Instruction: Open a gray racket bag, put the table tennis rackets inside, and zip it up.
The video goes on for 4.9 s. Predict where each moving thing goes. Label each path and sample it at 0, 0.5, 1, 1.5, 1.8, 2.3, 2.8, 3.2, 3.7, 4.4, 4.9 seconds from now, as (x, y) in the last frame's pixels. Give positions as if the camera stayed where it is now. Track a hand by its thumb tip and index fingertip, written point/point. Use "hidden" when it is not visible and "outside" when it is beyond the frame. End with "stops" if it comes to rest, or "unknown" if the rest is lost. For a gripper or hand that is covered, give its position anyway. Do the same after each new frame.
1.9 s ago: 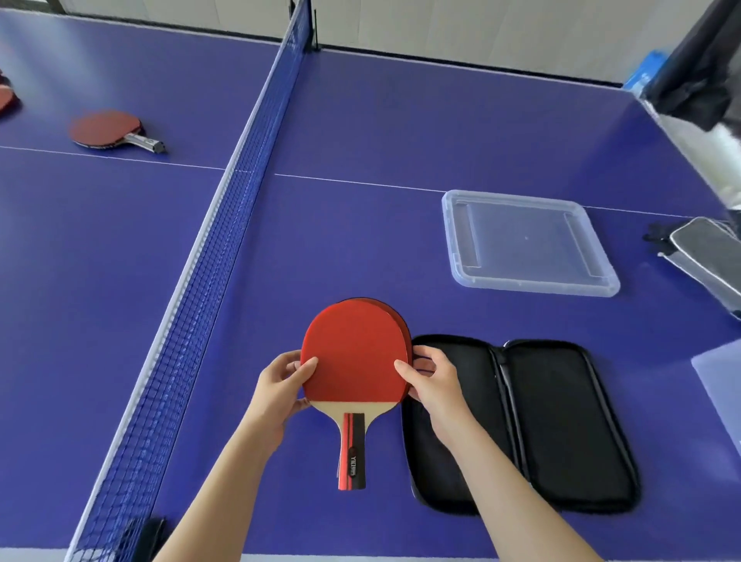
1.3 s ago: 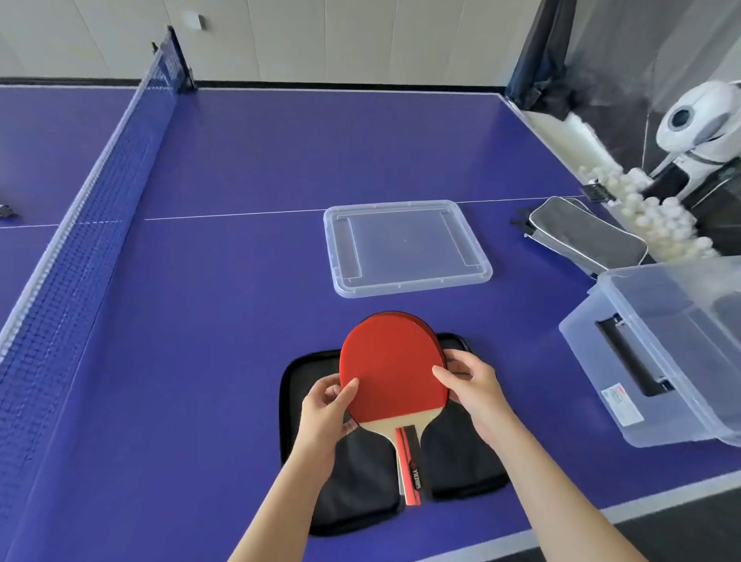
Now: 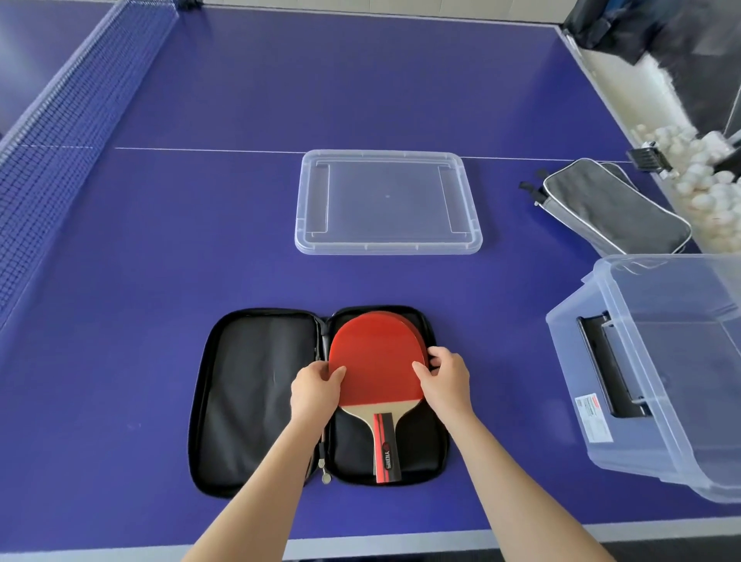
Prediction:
gray racket bag: (318, 397) (318, 397) (318, 397) (323, 396) (324, 396) (373, 384) (389, 394) (389, 392) (390, 382) (388, 307) (345, 257)
left hand: (339, 364)/(332, 364) (334, 372)/(331, 354) (328, 375)/(318, 357) (212, 410)/(198, 400) (256, 437)/(237, 384) (365, 432)/(352, 379) (403, 411)/(365, 354) (402, 413)/(365, 354) (352, 367)/(305, 343) (347, 290)/(303, 253) (299, 245)/(233, 220)
right hand: (416, 359)/(428, 348) (418, 376)/(425, 362) (422, 375)/(430, 359) (438, 389)/(447, 377) (352, 371)/(351, 359) (402, 365)/(404, 347) (438, 381)/(442, 367) (409, 371)/(428, 372) (410, 366)/(423, 357) (420, 279)/(423, 276) (453, 232)/(445, 236)

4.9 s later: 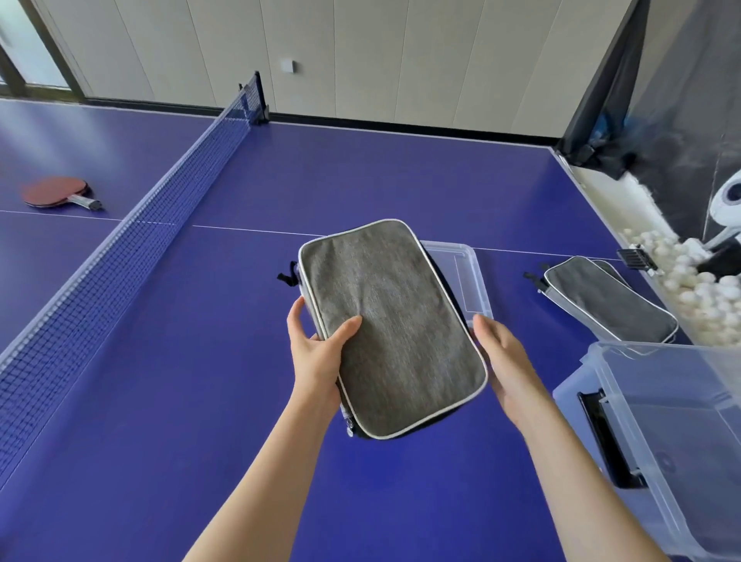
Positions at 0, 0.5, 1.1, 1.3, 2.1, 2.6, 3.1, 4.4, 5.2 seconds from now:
gray racket bag: (390, 328) (331, 281) (318, 277) (313, 278) (365, 301) (386, 344) (396, 377) (366, 402) (379, 392)
left hand: (359, 318)/(310, 296) (312, 280)/(256, 287) (301, 277)/(246, 287) (297, 275)/(242, 283) (333, 289)/(289, 265) (363, 334)/(323, 275) (374, 368)/(354, 294) (353, 383)/(377, 315) (366, 375)/(384, 315)
right hand: (472, 315)/(465, 318) (344, 390)/(348, 394) (358, 386)/(358, 408) (385, 379)/(389, 404) (468, 321)/(479, 340) (469, 308)/(483, 330) (509, 298)/(511, 315) (457, 278)/(467, 287) (453, 271)/(455, 266)

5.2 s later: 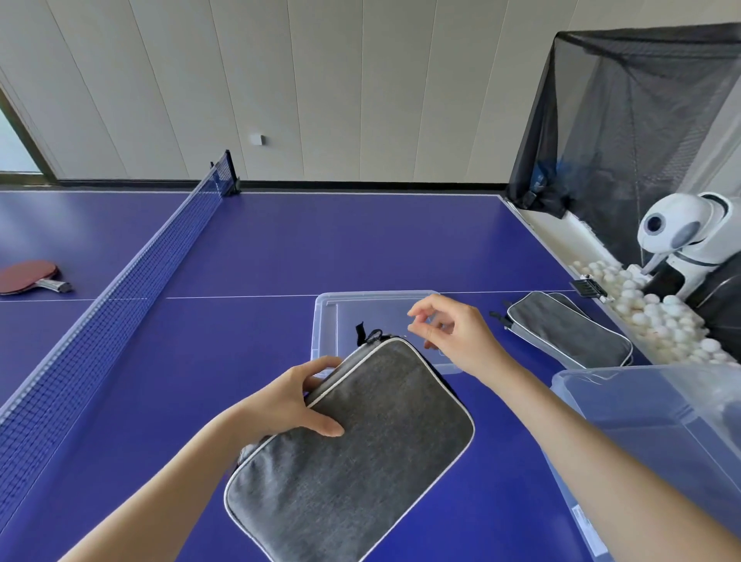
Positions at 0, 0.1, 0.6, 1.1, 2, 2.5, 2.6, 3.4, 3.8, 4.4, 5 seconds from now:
gray racket bag: (353, 450) (352, 441) (336, 396) (337, 417) (627, 481) outside outside outside outside outside outside
left hand: (339, 433)/(353, 372) (334, 429)/(339, 364) (307, 392)/(294, 348) (304, 412)/(298, 360) (582, 451)/(557, 382) outside outside outside/(709, 345) outside/(699, 359) outside/(730, 379) (703, 427)/(654, 408)
right hand: (411, 324)/(412, 320) (424, 310)/(422, 302) (373, 378)/(380, 362) (378, 401)/(387, 382) (688, 482)/(680, 449) outside outside outside outside outside outside

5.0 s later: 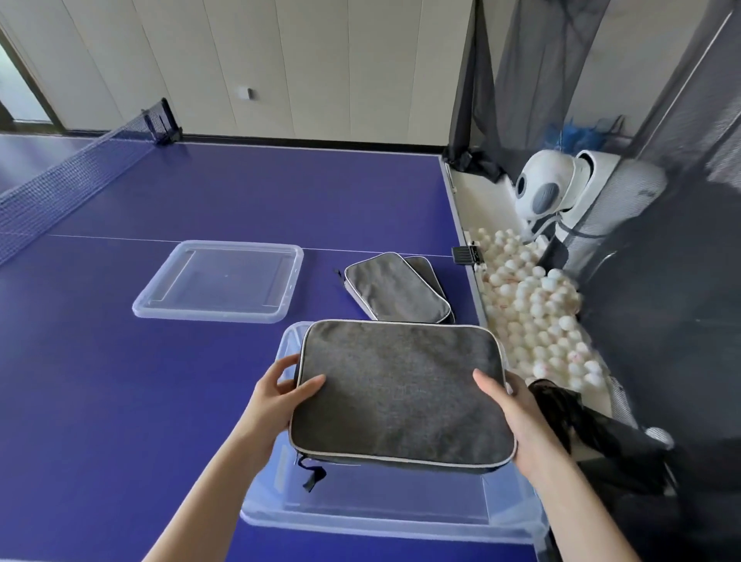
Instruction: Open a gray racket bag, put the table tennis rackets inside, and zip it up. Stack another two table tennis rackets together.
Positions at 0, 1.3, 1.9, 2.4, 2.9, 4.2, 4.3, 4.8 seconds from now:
gray racket bag: (402, 394) (386, 444) (387, 450) (388, 453) (388, 453) hidden hidden hidden
left hand: (324, 377)/(310, 357) (337, 436)/(316, 422) (338, 441)/(317, 428) (346, 420)/(329, 386) (331, 358)/(320, 322) outside outside outside
right hand: (467, 376)/(473, 369) (420, 435)/(455, 437) (423, 444)/(457, 441) (432, 407)/(461, 387) (416, 353)/(430, 329) outside outside outside

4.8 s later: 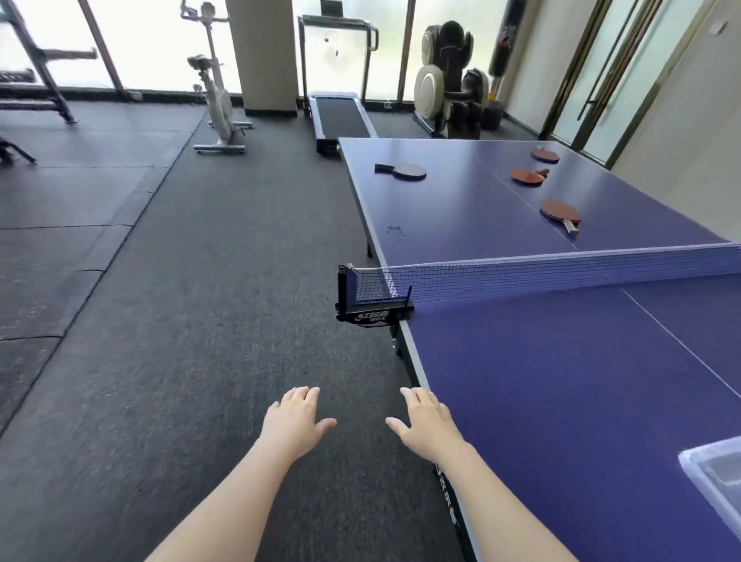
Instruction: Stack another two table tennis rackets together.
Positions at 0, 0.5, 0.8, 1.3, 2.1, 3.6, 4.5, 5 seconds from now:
red racket with gray handle: (562, 214) (562, 214) (562, 214) (562, 214) (562, 214) (562, 214) (558, 214) (535, 200)
left hand: (334, 413)/(316, 382) (274, 359)/(257, 340) (244, 311)/(235, 296) (256, 254)/(250, 245) (343, 199)/(350, 193) (479, 210)/(486, 204) stops
right hand: (389, 413)/(403, 383) (299, 349)/(313, 330) (271, 307)/(287, 294) (281, 257)/(295, 251) (353, 212)/(370, 217) (511, 216)/(531, 221) (561, 227)/(572, 227) (524, 206)/(524, 214)

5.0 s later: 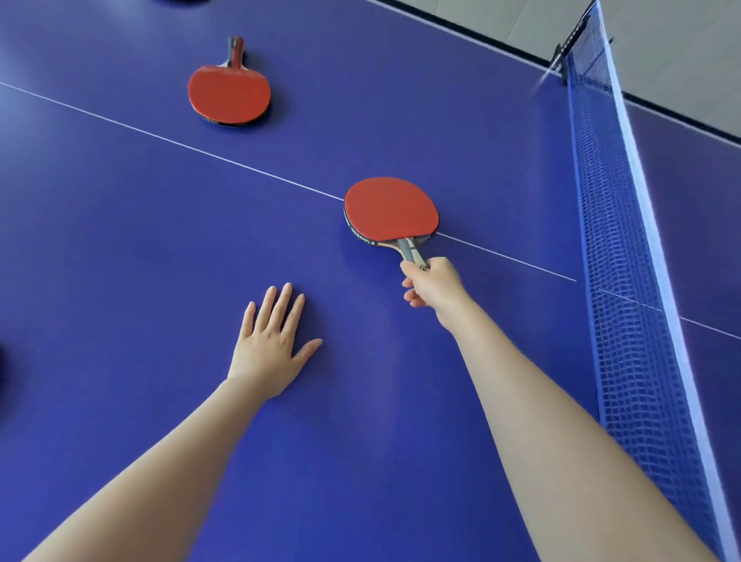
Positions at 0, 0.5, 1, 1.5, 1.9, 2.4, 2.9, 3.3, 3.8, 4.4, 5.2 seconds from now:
red racket with gray handle: (394, 217) (371, 361) (161, 460) outside outside outside outside outside outside outside outside
red racket with dark gray handle: outside outside outside outside outside (5, 478) outside outside (11, 476) (20, 485) (136, 506)
left hand: (318, 335)/(296, 297) (140, 483)/(141, 434) outside outside outside outside outside outside outside outside outside
right hand: (406, 264)/(409, 274) (347, 449)/(353, 456) outside outside outside outside outside outside outside/(67, 541) outside/(54, 518) outside

